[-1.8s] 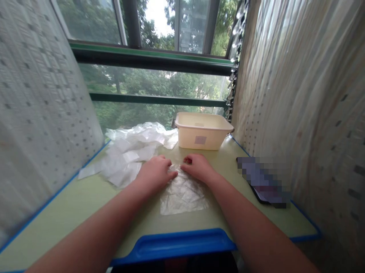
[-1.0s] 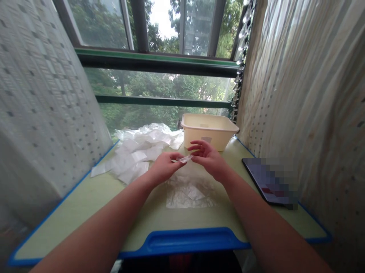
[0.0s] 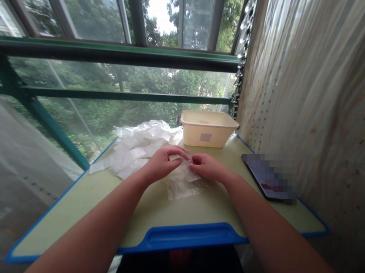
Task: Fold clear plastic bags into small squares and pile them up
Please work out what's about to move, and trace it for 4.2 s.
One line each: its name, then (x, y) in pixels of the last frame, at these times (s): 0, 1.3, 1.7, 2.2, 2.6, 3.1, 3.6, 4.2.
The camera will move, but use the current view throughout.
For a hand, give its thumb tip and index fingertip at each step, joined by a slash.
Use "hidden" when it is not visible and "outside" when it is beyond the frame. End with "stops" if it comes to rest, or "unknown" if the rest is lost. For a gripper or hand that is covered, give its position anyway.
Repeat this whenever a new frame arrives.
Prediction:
clear plastic bag: (184, 178) (187, 174) (190, 174) (190, 169) (192, 174) (181, 174) (183, 176) (181, 180)
left hand: (182, 160)/(190, 160) (188, 150)/(189, 159) (183, 165)/(186, 158) (170, 143)/(173, 142) (181, 160)/(185, 155) (178, 156)/(179, 156) (180, 155)/(178, 154) (177, 154)/(174, 157)
right hand: (189, 167)/(188, 168) (189, 157)/(187, 143) (196, 147)/(195, 147) (199, 145)/(198, 144) (194, 150)/(192, 149) (181, 175)/(181, 177) (187, 159)/(187, 154) (189, 171)/(186, 162)

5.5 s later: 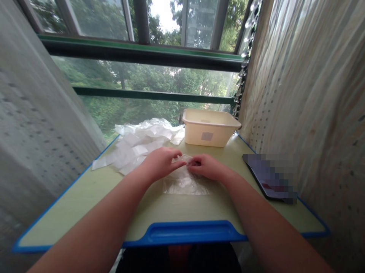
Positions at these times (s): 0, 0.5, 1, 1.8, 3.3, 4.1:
clear plastic bag: (184, 178) (184, 179) (185, 174) (183, 168) stops
left hand: (186, 163)/(183, 158) (179, 167)/(180, 166) (180, 160)/(177, 162) (176, 160)/(181, 163) (185, 162)/(177, 165) (177, 163)/(175, 166)
right hand: (191, 169)/(189, 170) (192, 170)/(191, 171) (183, 167)/(191, 167) (192, 164)/(187, 163) (190, 161)/(186, 161) (191, 161)/(186, 163)

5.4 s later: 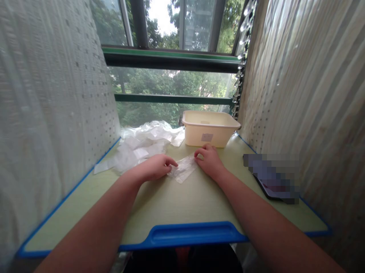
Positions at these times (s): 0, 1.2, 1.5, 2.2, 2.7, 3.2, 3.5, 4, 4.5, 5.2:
clear plastic bag: (182, 168) (193, 176) (193, 174) (186, 176) (189, 176) (187, 174) (186, 173) (184, 177) (185, 171) (182, 168)
left hand: (172, 169)/(178, 168) (193, 183)/(196, 178) (193, 182)/(194, 177) (191, 183)/(193, 166) (191, 183)/(193, 167) (192, 181)/(192, 167) (192, 179)/(190, 170) (191, 170)/(194, 157) (190, 177)/(193, 160) (180, 176)/(179, 169)
right hand: (196, 158)/(194, 157) (200, 159)/(193, 158) (205, 166)/(198, 160) (195, 162)/(192, 163) (196, 167)/(196, 164) (191, 182)/(193, 176) (189, 183)/(192, 178) (188, 188)/(187, 177) (193, 170)/(189, 169) (192, 167)/(189, 165)

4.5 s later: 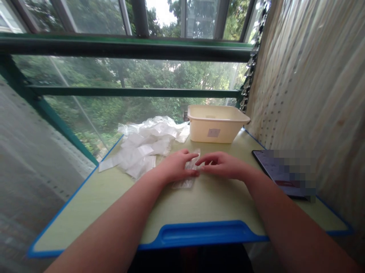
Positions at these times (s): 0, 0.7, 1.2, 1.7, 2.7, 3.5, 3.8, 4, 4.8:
clear plastic bag: (192, 168) (188, 164) (193, 164) (189, 166) (191, 173) (188, 182) (201, 189) (199, 182) (203, 184)
left hand: (197, 174)/(199, 156) (186, 173)/(185, 166) (184, 171)/(193, 170) (180, 175)/(188, 168) (188, 164)/(185, 168) (190, 157)/(194, 160) (198, 172)/(195, 150) (196, 180)/(200, 157) (195, 154)/(186, 138)
right hand: (201, 168)/(196, 165) (198, 164)/(196, 162) (200, 164)/(203, 166) (197, 164)/(195, 166) (208, 180)/(205, 181) (201, 172)/(198, 165) (206, 162)/(209, 169) (207, 157)/(209, 164) (211, 155)/(211, 165)

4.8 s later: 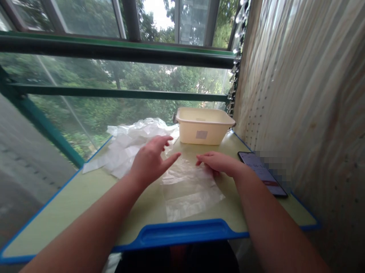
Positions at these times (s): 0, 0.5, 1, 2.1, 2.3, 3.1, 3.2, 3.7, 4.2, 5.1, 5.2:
clear plastic bag: (189, 184) (189, 186) (193, 189) (188, 194) (187, 192) (185, 192) (184, 192) (184, 190) (185, 189) (188, 193) (187, 194)
left hand: (179, 154)/(172, 140) (181, 191)/(186, 170) (187, 190)/(188, 165) (196, 181)/(194, 166) (184, 170)/(183, 160) (174, 176)/(175, 164) (172, 174)/(174, 164) (171, 161)/(174, 157) (173, 161)/(176, 157) stops
right hand: (197, 155)/(198, 166) (206, 160)/(204, 160) (214, 158)/(222, 164) (209, 167)/(209, 157) (200, 157)/(204, 150) (192, 167)/(189, 164) (189, 167)/(185, 162) (188, 156)/(188, 148) (187, 152)/(188, 155) (190, 173)/(183, 166) (189, 171)/(184, 169)

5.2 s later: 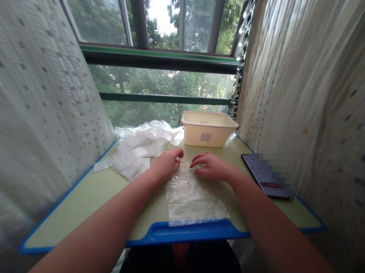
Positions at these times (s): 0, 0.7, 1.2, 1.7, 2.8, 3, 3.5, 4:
left hand: (179, 161)/(184, 158) (181, 167)/(185, 163) (188, 168)/(189, 164) (178, 190)/(178, 179) (181, 192)/(179, 184) (180, 187)/(179, 190) (171, 167)/(171, 171) (168, 176)/(169, 178)
right hand: (195, 171)/(190, 170) (190, 167)/(188, 164) (186, 168)/(185, 168) (189, 174)/(184, 170) (191, 170)/(188, 172) (192, 170)/(188, 172) (192, 172)/(186, 171) (188, 178)/(185, 179)

